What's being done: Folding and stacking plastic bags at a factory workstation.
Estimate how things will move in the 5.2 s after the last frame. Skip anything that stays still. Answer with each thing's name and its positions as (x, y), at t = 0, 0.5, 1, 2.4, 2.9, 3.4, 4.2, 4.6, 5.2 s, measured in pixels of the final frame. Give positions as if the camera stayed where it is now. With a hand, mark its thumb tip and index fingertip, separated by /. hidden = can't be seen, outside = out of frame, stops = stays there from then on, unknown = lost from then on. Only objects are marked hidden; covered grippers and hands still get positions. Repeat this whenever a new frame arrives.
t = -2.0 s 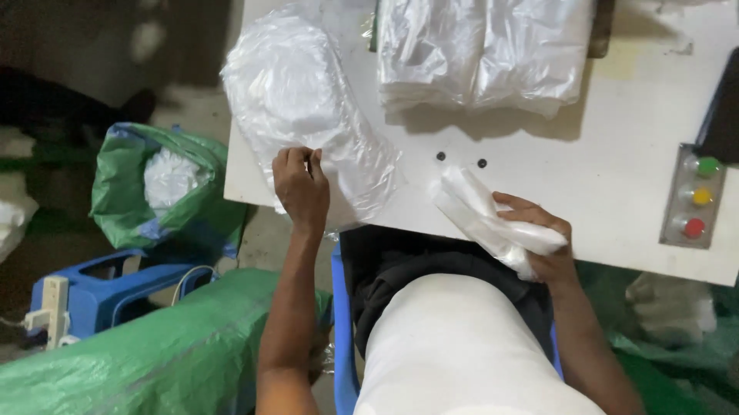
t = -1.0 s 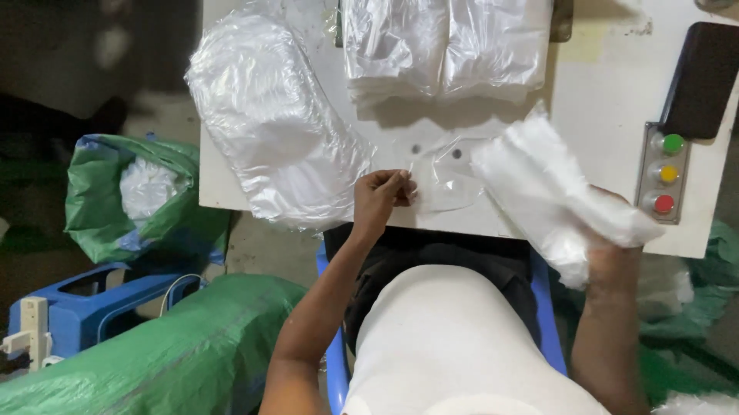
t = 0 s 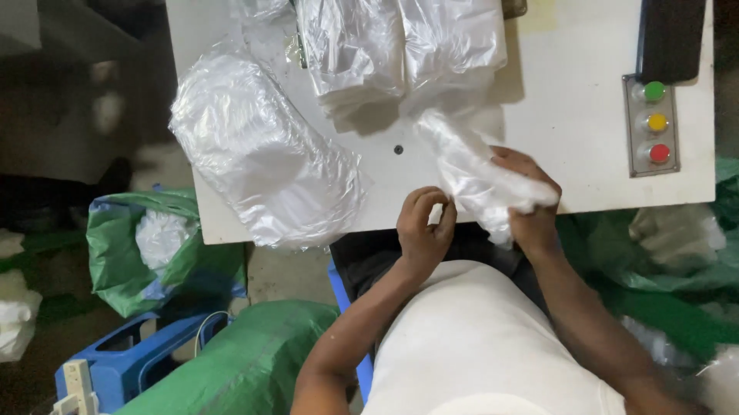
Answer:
folded bundle of white plastic bags: (479, 179) (450, 135) (477, 163) (472, 221) (435, 209) (413, 158) (465, 152) (467, 19) (449, 13)
clear plastic wrapper bag: (456, 144) (450, 135) (489, 160) (472, 219) (435, 209) (413, 158) (465, 152) (467, 19) (449, 13)
left hand: (448, 197)/(448, 200) (520, 249)/(523, 248) (477, 215)/(479, 185) (472, 184)/(454, 178) (437, 193)/(429, 194) (437, 168)/(431, 165) (491, 167)/(490, 167) (445, 188)/(439, 195) (439, 195)/(434, 196)
right hand: (526, 217)/(491, 160) (461, 178)/(468, 174) (561, 107)/(586, 78) (472, 190)/(485, 170) (570, 83)/(556, 88) unknown

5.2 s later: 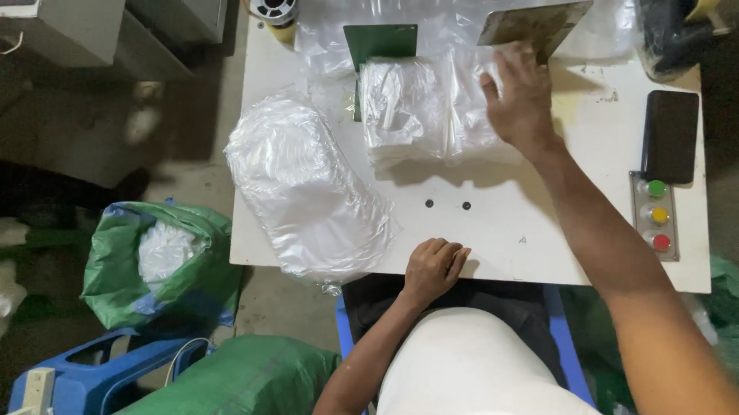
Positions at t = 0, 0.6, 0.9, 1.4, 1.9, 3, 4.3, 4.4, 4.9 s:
bundle of white plastic bags: hidden (381, 5) (381, 5) (381, 5) (381, 5) outside (459, 233) (455, 239) (465, 232)
bundle of translucent plastic bags: hidden outside outside outside outside (628, 40) (597, 142) stops
left hand: (465, 250)/(459, 251) (316, 80)/(330, 90) (324, 87)/(331, 93) (326, 91)/(331, 91) (295, 51)/(319, 86) (295, 76)/(278, 50) (419, 229)/(417, 220) (430, 223)/(424, 203) (453, 220)/(445, 206)
right hand: (486, 75)/(498, 49) (580, 131)/(566, 136) (577, 134)/(563, 139) (573, 133)/(561, 140) (617, 90)/(628, 100) (626, 84)/(629, 82) (474, 278)/(499, 226) (477, 257)/(463, 231) (474, 250)/(472, 231)

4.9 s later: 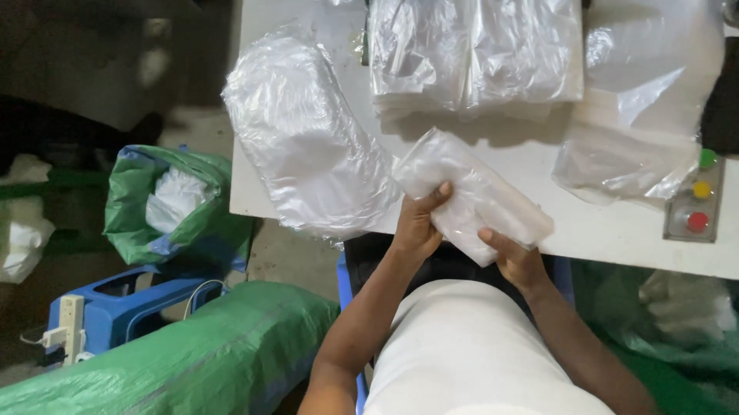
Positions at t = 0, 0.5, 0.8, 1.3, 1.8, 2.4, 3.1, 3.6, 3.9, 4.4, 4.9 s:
bundle of white plastic bags: (471, 196) (474, 214) (551, 191) (521, 206) (499, 216) (507, 162) (472, 189) (484, 163) (503, 176) stops
bundle of translucent plastic bags: (641, 104) (641, 104) (641, 104) (641, 104) (641, 104) (641, 104) (641, 104) (641, 104) (641, 104) (628, 88) (541, 290)
clear plastic wrapper bag: hidden (302, 134) (396, 175) (516, 184) (498, 182) (507, 155) (480, 190) (500, 163) (512, 176) stops
left hand: (459, 183)/(453, 166) (325, 168)/(315, 175) (409, 160)/(421, 149) (432, 168)/(445, 162) (471, 205)/(455, 204) (509, 218)/(514, 210) (466, 182)/(472, 146) (449, 185)/(452, 148) (446, 179)/(444, 149) (447, 197)/(451, 179) (535, 266)/(531, 260)
right hand: (478, 217)/(479, 195) (485, 215)/(480, 206) (565, 207)/(574, 199) (517, 242)/(511, 217) (501, 219)/(501, 201) (509, 193)/(519, 183) (498, 165)/(463, 154) (419, 193)/(420, 147) (531, 178)/(530, 140) (636, 51)/(689, 36) (564, 303)/(573, 292)

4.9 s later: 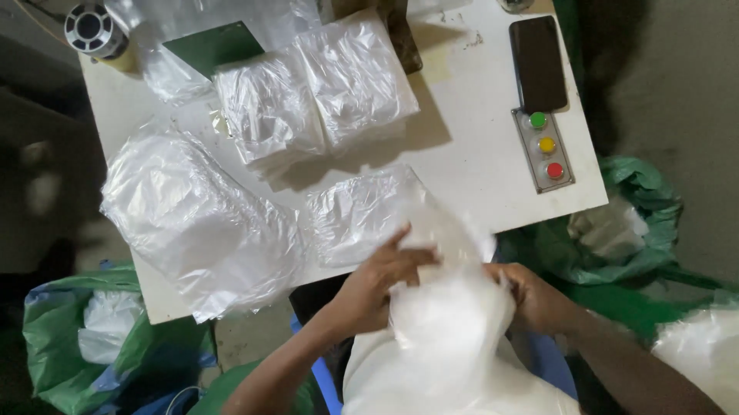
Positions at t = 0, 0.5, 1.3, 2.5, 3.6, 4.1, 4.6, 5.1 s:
bundle of white plastic bags: (364, 216) (364, 216) (364, 216) (383, 253) (528, 178) (444, 250) (390, 252) hidden
bundle of translucent plastic bags: (450, 294) (416, 322) (373, 231) (384, 223) (551, 156) (459, 209) (394, 225) (378, 207)
clear plastic wrapper bag: (367, 216) (367, 216) (367, 216) (380, 253) (527, 178) (443, 251) (389, 253) hidden
clear plastic wrapper bag: hidden hidden hidden hidden (382, 226) (366, 221) (368, 198) (371, 192)
left hand: (418, 285)/(422, 276) (359, 320)/(352, 327) (350, 259)/(345, 239) (351, 219)/(310, 197) (339, 209)/(374, 199) (335, 217)/(336, 217) (336, 241)/(341, 242) (378, 241)/(381, 240)
right hand: (468, 301)/(472, 287) (405, 326)/(371, 323) (397, 256)/(389, 229) (399, 220)/(398, 203) (540, 179)/(569, 161) (465, 230)/(469, 190) (406, 247)/(397, 221) (395, 239)/(388, 219)

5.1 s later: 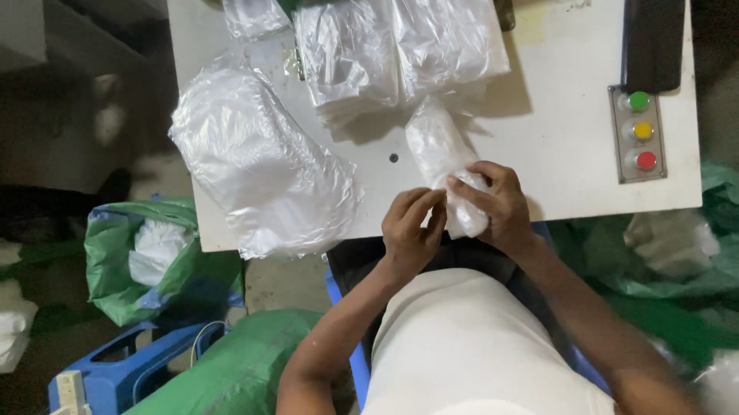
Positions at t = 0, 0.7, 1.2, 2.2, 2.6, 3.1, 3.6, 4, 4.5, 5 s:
bundle of translucent plastic bags: (448, 167) (448, 175) (464, 161) (452, 229) (444, 226) (407, 167) (440, 168) (429, 173) (489, 194) (346, 39)
clear plastic wrapper bag: (445, 150) (465, 176) (476, 161) (452, 229) (444, 226) (407, 167) (440, 168) (429, 173) (489, 194) (346, 39)
left hand: (442, 201)/(447, 200) (502, 239)/(502, 194) (440, 179)/(447, 146) (448, 200)/(437, 193) (438, 203)/(434, 203) (418, 189)/(415, 187) (477, 183)/(475, 182) (470, 200)/(471, 199) (468, 238)/(453, 223) (344, 54)/(302, 9)
right hand: (460, 203)/(456, 181) (531, 140)/(532, 131) (409, 181)/(421, 130) (454, 198)/(474, 191) (475, 199)/(470, 202) unknown

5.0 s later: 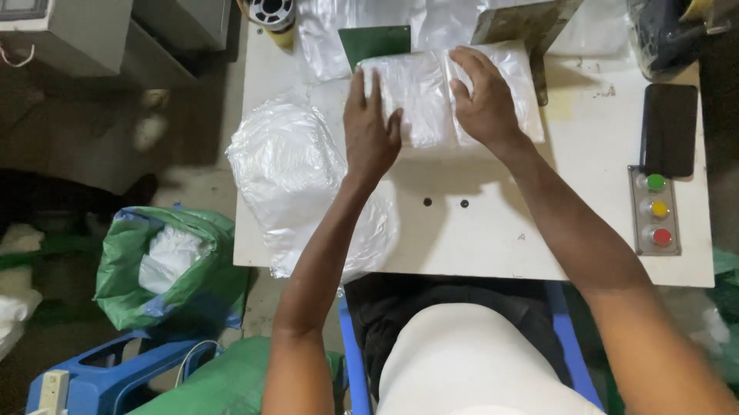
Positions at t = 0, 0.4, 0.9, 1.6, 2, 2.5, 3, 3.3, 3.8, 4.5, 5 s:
sheaf of flat plastic bags: hidden (378, 6) (378, 6) (378, 6) (378, 6) (378, 6) (378, 6) (378, 6) (377, 5) (332, 109) (502, 147)
sheaf of flat plastic bags: hidden outside outside outside outside outside outside outside outside (613, 114) (613, 114)
left hand: (402, 114)/(376, 76) (444, 113)/(429, 81) (328, 80)/(337, 89) (336, 100)/(346, 105) (339, 99)/(348, 109) (340, 99)/(349, 111) (292, 61)/(305, 86) (290, 33)/(318, 87) (347, 13)/(343, 43) (334, 148)/(305, 149) (454, 219)/(449, 197)
right hand: (452, 87)/(453, 55) (447, 104)/(448, 85) (570, 87)/(558, 93) (553, 132)/(548, 131) (552, 131)/(547, 130) (552, 132)/(548, 130) (599, 100)/(629, 86) (623, 38)/(641, 70) (539, 17)/outside (541, 212)/(548, 150) (510, 213)/(527, 168)

